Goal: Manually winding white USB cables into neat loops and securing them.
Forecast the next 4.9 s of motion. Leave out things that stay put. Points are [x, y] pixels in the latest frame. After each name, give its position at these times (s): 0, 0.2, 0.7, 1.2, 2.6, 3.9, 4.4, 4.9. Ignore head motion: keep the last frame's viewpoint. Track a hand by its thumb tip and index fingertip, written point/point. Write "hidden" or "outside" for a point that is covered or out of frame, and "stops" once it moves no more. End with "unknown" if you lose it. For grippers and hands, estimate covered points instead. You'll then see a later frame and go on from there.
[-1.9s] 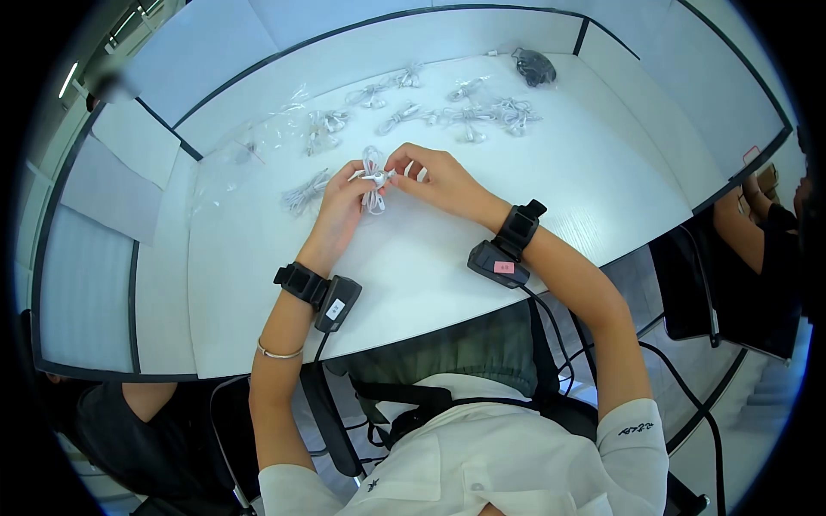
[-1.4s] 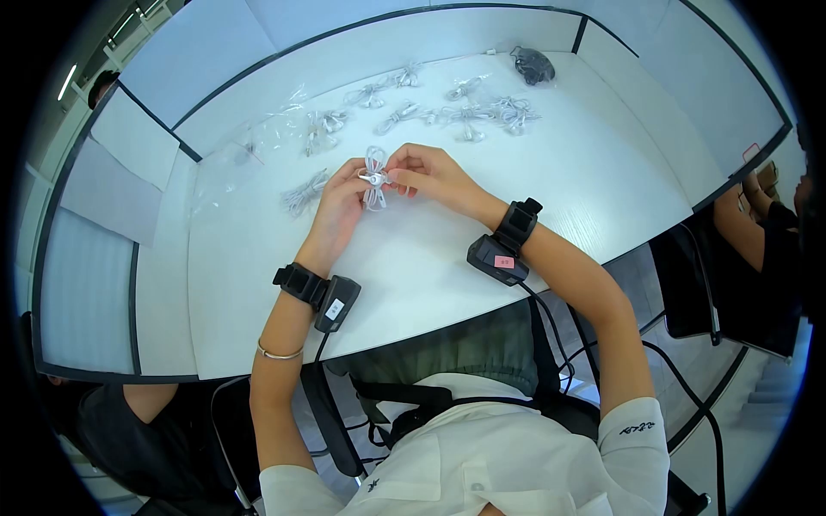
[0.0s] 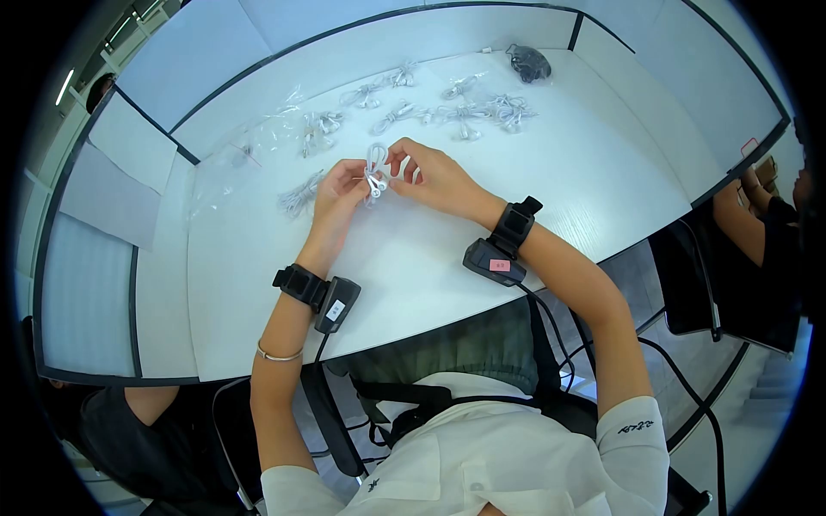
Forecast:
white earphone cable: [376, 177] [372, 173] [368, 177] [369, 180] [378, 172] [377, 164] [362, 170] [392, 180]
left hand: [373, 180]/[373, 165] [369, 178]/[364, 165] [374, 185]/[368, 171] [373, 189]/[368, 172] [384, 186]/[380, 167] [372, 175]/[379, 180] [361, 181]/[361, 184] [390, 192]/[388, 190]
right hand: [392, 186]/[393, 164] [388, 192]/[392, 172] [379, 198]/[391, 192] [386, 201]/[389, 195] [438, 113]/[441, 127] [487, 81]/[484, 108] [483, 82]/[480, 106] [513, 78]/[506, 97]

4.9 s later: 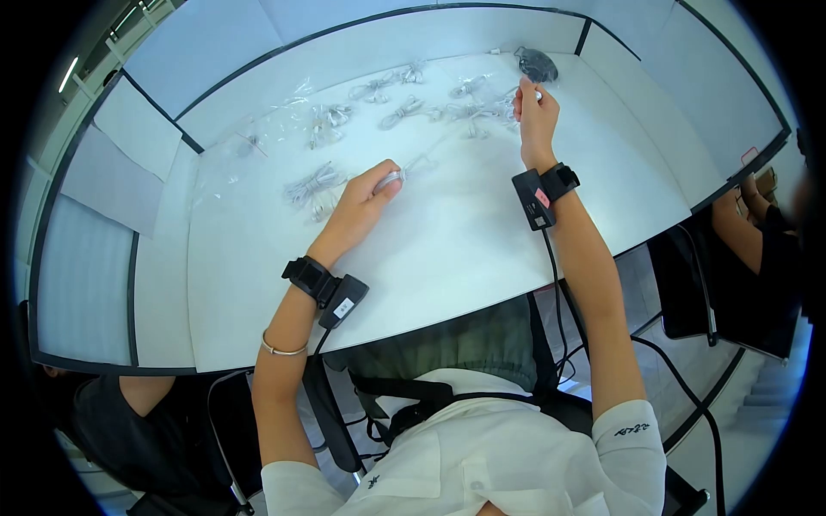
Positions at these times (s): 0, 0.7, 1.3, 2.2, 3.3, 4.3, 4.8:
white earphone cable: [401, 173] [381, 163] [420, 189] [411, 174] [369, 142] [401, 150] [375, 149]
left hand: [399, 185]/[396, 182] [372, 176]/[368, 188] [412, 197]/[405, 203] [399, 180]/[386, 203] [360, 153]/[361, 178] [386, 166]/[383, 188] [367, 155]/[379, 175]
right hand: [524, 78]/[516, 97] [518, 81]/[514, 100] [548, 77]/[541, 93] [567, 84]/[559, 95] [557, 90]/[550, 102] [424, 158]/[415, 140] [412, 160]/[428, 168]

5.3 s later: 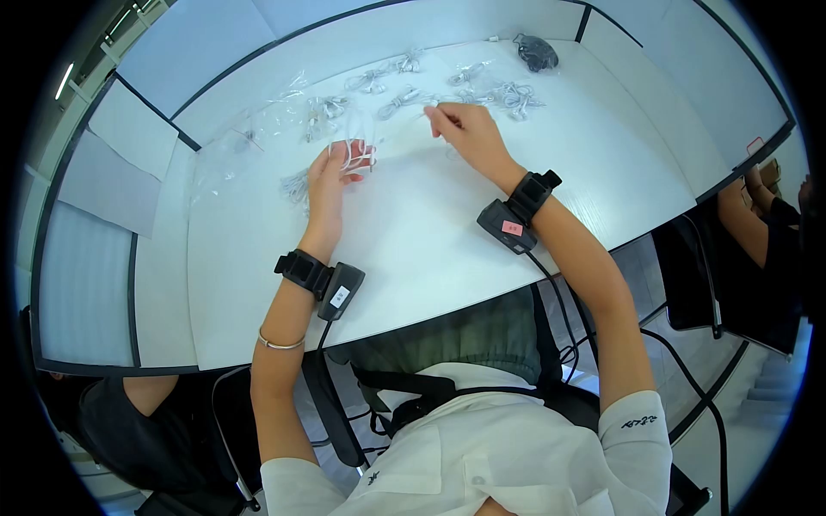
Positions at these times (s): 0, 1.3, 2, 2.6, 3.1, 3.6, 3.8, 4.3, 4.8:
white earphone cable: [369, 144] [370, 166] [370, 166] [471, 116] [471, 120] [377, 152] [374, 151] [370, 164] [377, 152]
left hand: [340, 143]/[361, 146] [365, 159]/[373, 161] [374, 165]/[374, 163] [385, 166]/[384, 166] [360, 146]/[365, 164] [358, 143]/[369, 156] [354, 145]/[365, 150] [344, 136]/[355, 160] [353, 144]/[376, 138]
right hand: [430, 111]/[444, 135] [509, 63]/[512, 58] [400, 154]/[396, 163] [543, 66]/[533, 73] [525, 67]/[518, 76] [399, 149]/[387, 138] [394, 162]/[396, 167] [386, 190]/[399, 190] [382, 179]/[388, 184]

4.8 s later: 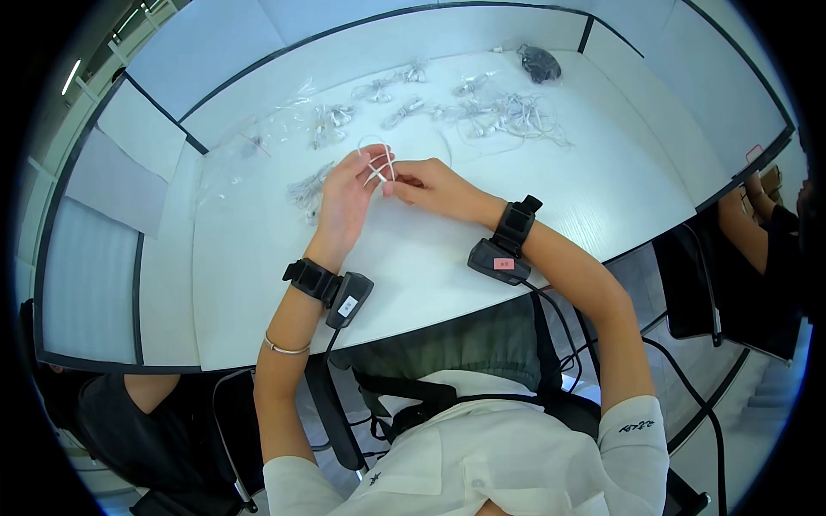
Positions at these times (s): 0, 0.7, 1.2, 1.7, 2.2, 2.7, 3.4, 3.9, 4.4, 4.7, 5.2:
white earphone cable: [383, 161] [390, 156] [393, 157] [377, 182] [381, 184] [388, 184] [398, 170] [401, 162] [404, 162] [407, 156] [412, 155]
left hand: [360, 153]/[382, 148] [378, 154]/[397, 154] [383, 162]/[406, 172] [357, 151]/[363, 172] [354, 154]/[363, 173] [380, 164]/[386, 189] [387, 168]/[392, 190] [389, 173]/[380, 194] [387, 171]/[381, 192] [386, 164]/[378, 189] [394, 167]/[391, 192]
right hand: [388, 188]/[394, 193] [389, 184]/[403, 204] [388, 196]/[407, 211] [389, 200]/[402, 208] [392, 183]/[395, 181] [392, 191]/[396, 187] [399, 180]/[398, 173] [402, 167]/[399, 164] [404, 178]/[390, 164] [403, 169]/[395, 164] [403, 164]/[395, 155]

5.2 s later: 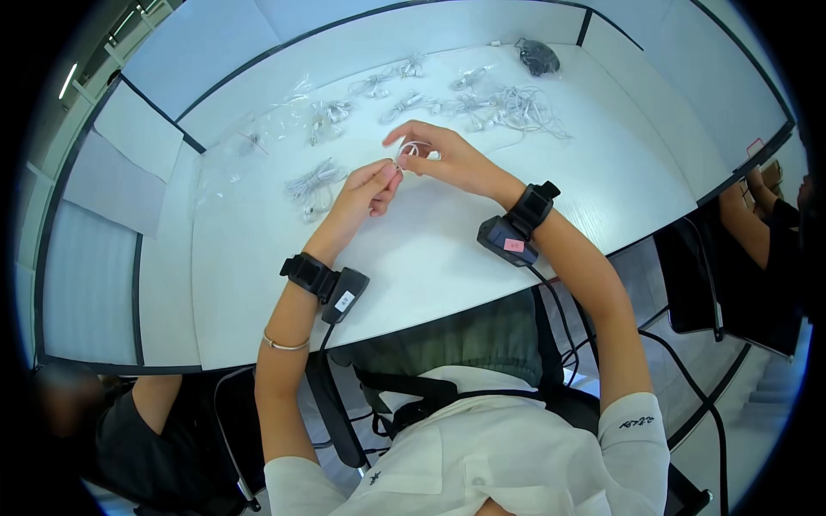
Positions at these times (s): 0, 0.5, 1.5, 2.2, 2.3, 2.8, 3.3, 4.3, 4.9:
white earphone cable: [410, 151] [385, 143] [397, 154] [397, 157] [404, 158] [412, 172] [407, 169] [365, 176] [378, 188]
left hand: [392, 163]/[390, 188] [368, 149]/[367, 174] [386, 158]/[388, 182] [385, 159]/[388, 184] [390, 163]/[392, 187] [406, 175]/[406, 199] [402, 173]/[400, 194] [351, 149]/[355, 164] [358, 155]/[373, 170]
right hand: [402, 160]/[393, 151] [404, 158]/[406, 154] [399, 157]/[407, 157] [406, 139]/[403, 164] [407, 135]/[415, 168] [404, 153]/[427, 172] [402, 151]/[421, 163] [390, 203]/[386, 192] [390, 196]/[388, 190]

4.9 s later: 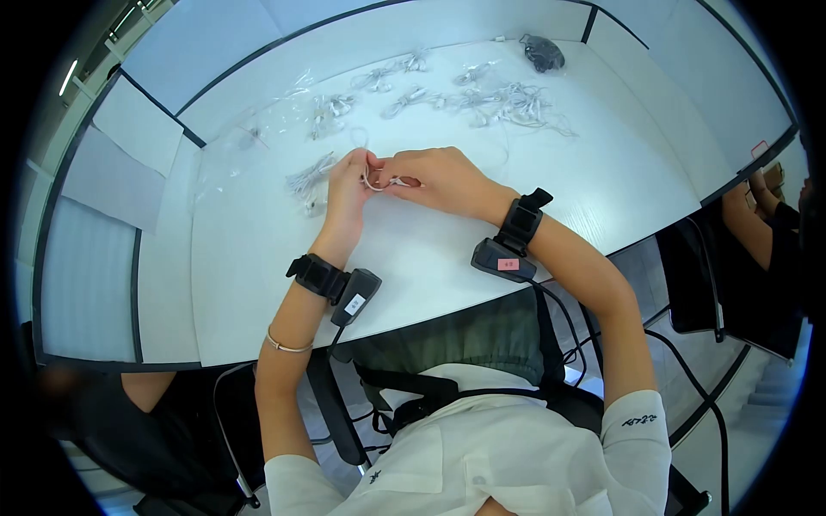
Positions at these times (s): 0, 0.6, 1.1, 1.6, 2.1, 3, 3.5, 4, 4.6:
white earphone cable: [381, 183] [402, 169] [398, 159] [418, 174] [411, 170] [394, 147] [392, 147] [397, 155] [412, 158]
left hand: [360, 150]/[375, 165] [390, 162]/[405, 177] [395, 165]/[397, 183] [403, 167]/[389, 192] [399, 167]/[398, 188] [376, 151]/[382, 174] [377, 147]/[384, 171] [389, 150]/[396, 175] [405, 157]/[408, 186]
right hand: [393, 191]/[390, 185] [400, 180]/[396, 164] [402, 151]/[399, 136] [409, 159]/[403, 153] [410, 161]/[407, 163] [414, 158]/[414, 149] [399, 165]/[402, 168] [405, 152]/[408, 157] [424, 158]/[419, 143]

